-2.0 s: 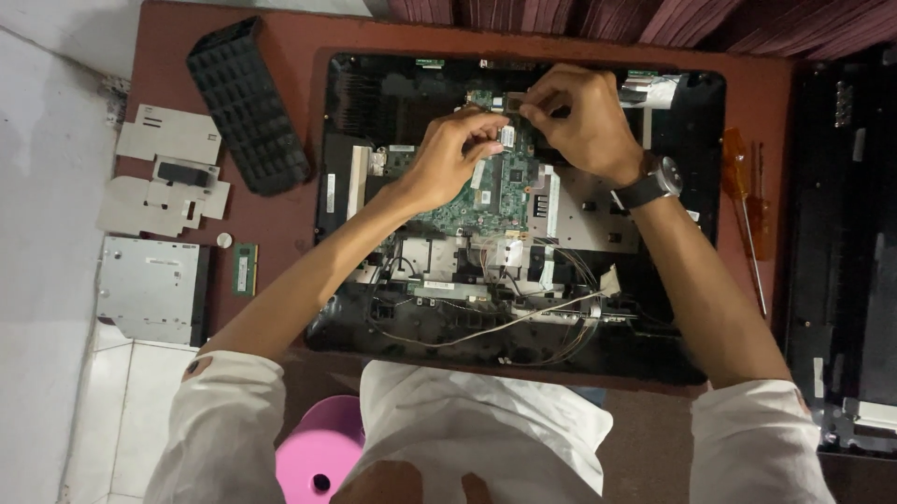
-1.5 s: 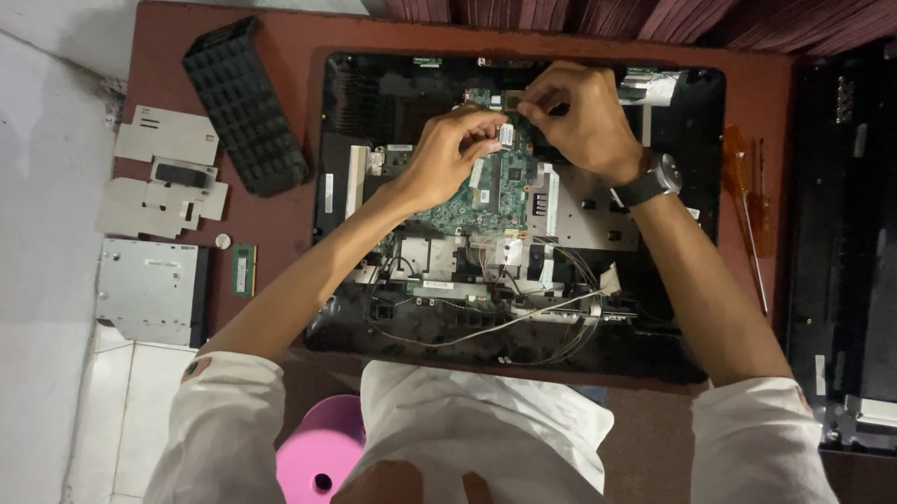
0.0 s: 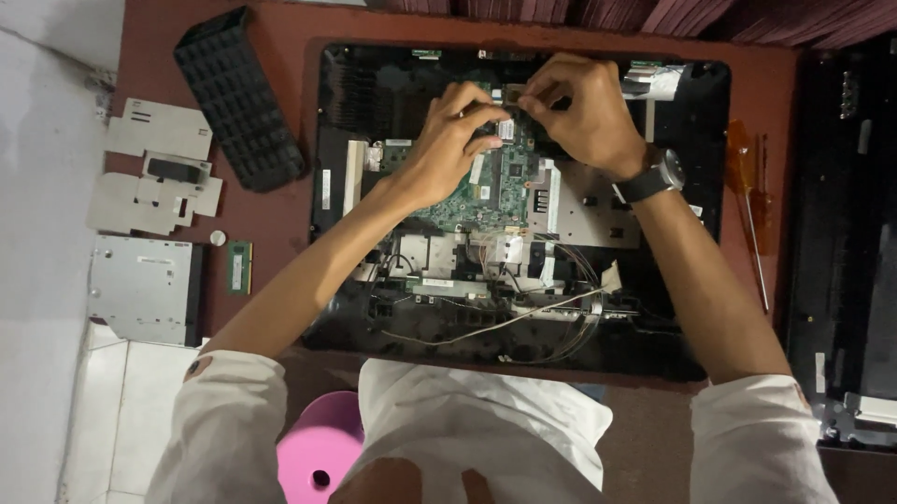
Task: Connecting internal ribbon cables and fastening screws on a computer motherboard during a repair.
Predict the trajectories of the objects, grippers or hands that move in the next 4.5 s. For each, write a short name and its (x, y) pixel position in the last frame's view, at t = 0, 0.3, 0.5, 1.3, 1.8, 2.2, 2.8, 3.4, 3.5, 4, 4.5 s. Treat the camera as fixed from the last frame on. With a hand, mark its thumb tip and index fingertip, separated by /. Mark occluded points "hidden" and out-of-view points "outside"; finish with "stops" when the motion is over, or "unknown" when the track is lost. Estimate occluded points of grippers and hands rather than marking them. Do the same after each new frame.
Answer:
long screwdriver with orange handle: (747, 200) (747, 200) (747, 200) (747, 200) (754, 207) (827, 106) (569, 73) (580, 69) (579, 73) (629, 65) (647, 59)
left hand: (501, 144)/(505, 116) (499, 144)/(505, 116) (498, 146)/(504, 116) (507, 144)/(512, 112) (503, 144)/(515, 116) (496, 141)/(513, 122) (497, 142)/(508, 126) (502, 149)/(513, 129) (501, 149)/(512, 123) (514, 141)/(508, 124) (515, 131)/(516, 119)
right hand: (517, 101)/(522, 99) (517, 100)/(522, 99) (517, 99)/(521, 99) (769, 120)/(766, 116) (756, 144)/(760, 120) outside (610, 53)/outside (618, 50)/outside (624, 46)/outside (708, 29)/outside (739, 35)/outside

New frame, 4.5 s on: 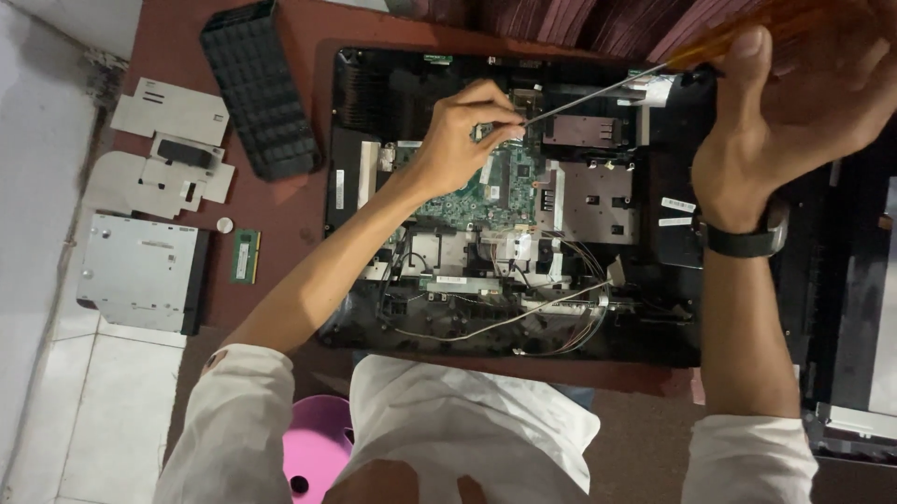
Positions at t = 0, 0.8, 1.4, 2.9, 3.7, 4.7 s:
long screwdriver with orange handle: (673, 63) (645, 74) (622, 84) (661, 63) (664, 63) (618, 79)
left hand: (524, 133)/(526, 121) (509, 146)/(520, 137) (509, 148)/(516, 133) (525, 124)/(522, 112) (522, 120)/(524, 113) (501, 137)/(513, 132)
right hand: (753, 42)/outside (674, 40)/(864, 18) (642, 58)/(818, 54) (715, 33)/outside (724, 27)/(806, 2) (653, 42)/(815, 35)

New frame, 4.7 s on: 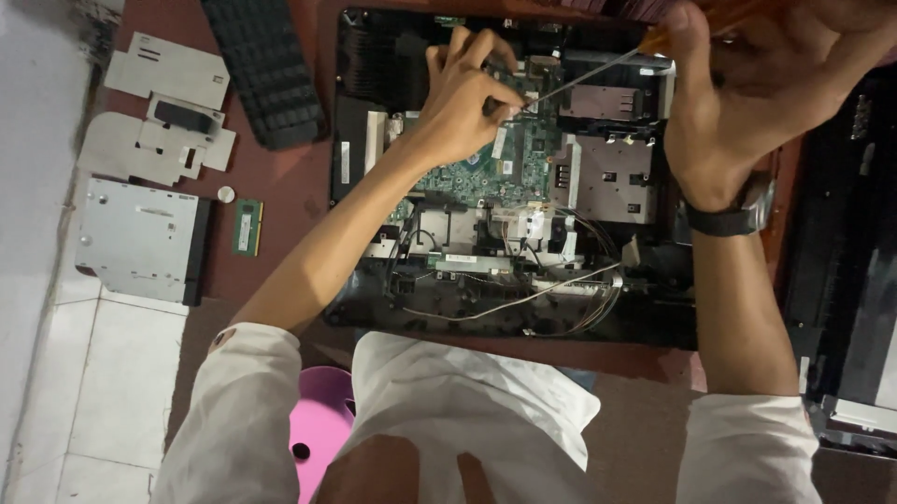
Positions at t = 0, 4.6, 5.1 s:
long screwdriver with orange handle: (653, 45) (595, 11) hidden
left hand: (514, 111)/(527, 107) (598, 49)/(599, 2) (627, 60)/outside

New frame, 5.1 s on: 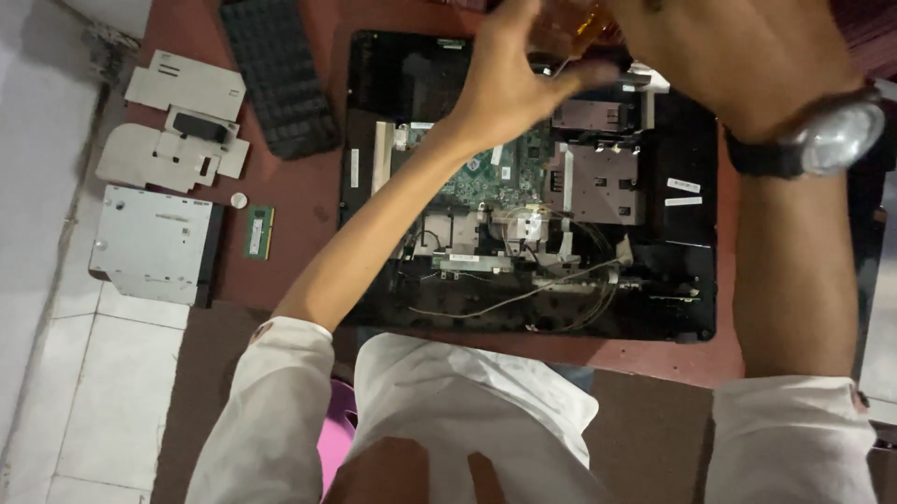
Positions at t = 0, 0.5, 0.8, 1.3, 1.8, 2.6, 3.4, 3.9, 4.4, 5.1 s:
long screwdriver with orange handle: hidden hidden hidden (743, 234) (734, 231) (719, 226) stops
left hand: (613, 71)/(599, 10) (561, 59)/(579, 14) (510, 113)/(510, 99) (501, 114)/(512, 106) (506, 114)/(518, 100) (523, 106)/(521, 27) (523, 115)/(518, 35) (519, 118)/(520, 35) (520, 120)/(522, 32) (519, 121)/(518, 39)

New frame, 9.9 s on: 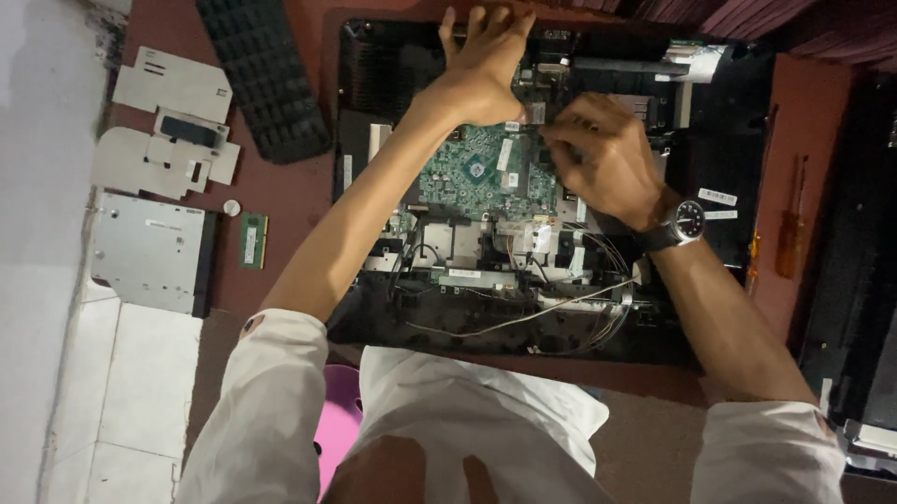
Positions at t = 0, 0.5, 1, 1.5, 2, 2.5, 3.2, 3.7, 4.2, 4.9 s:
left hand: (525, 115)/(533, 13) (525, 109)/(534, 10) (526, 112)/(534, 9) (526, 115)/(532, 11) (526, 111)/(530, 11) (521, 107)/(532, 9) (526, 115)/(530, 11) (518, 99)/(532, 16) (517, 94)/(546, 15) (496, 86)/(546, 1)

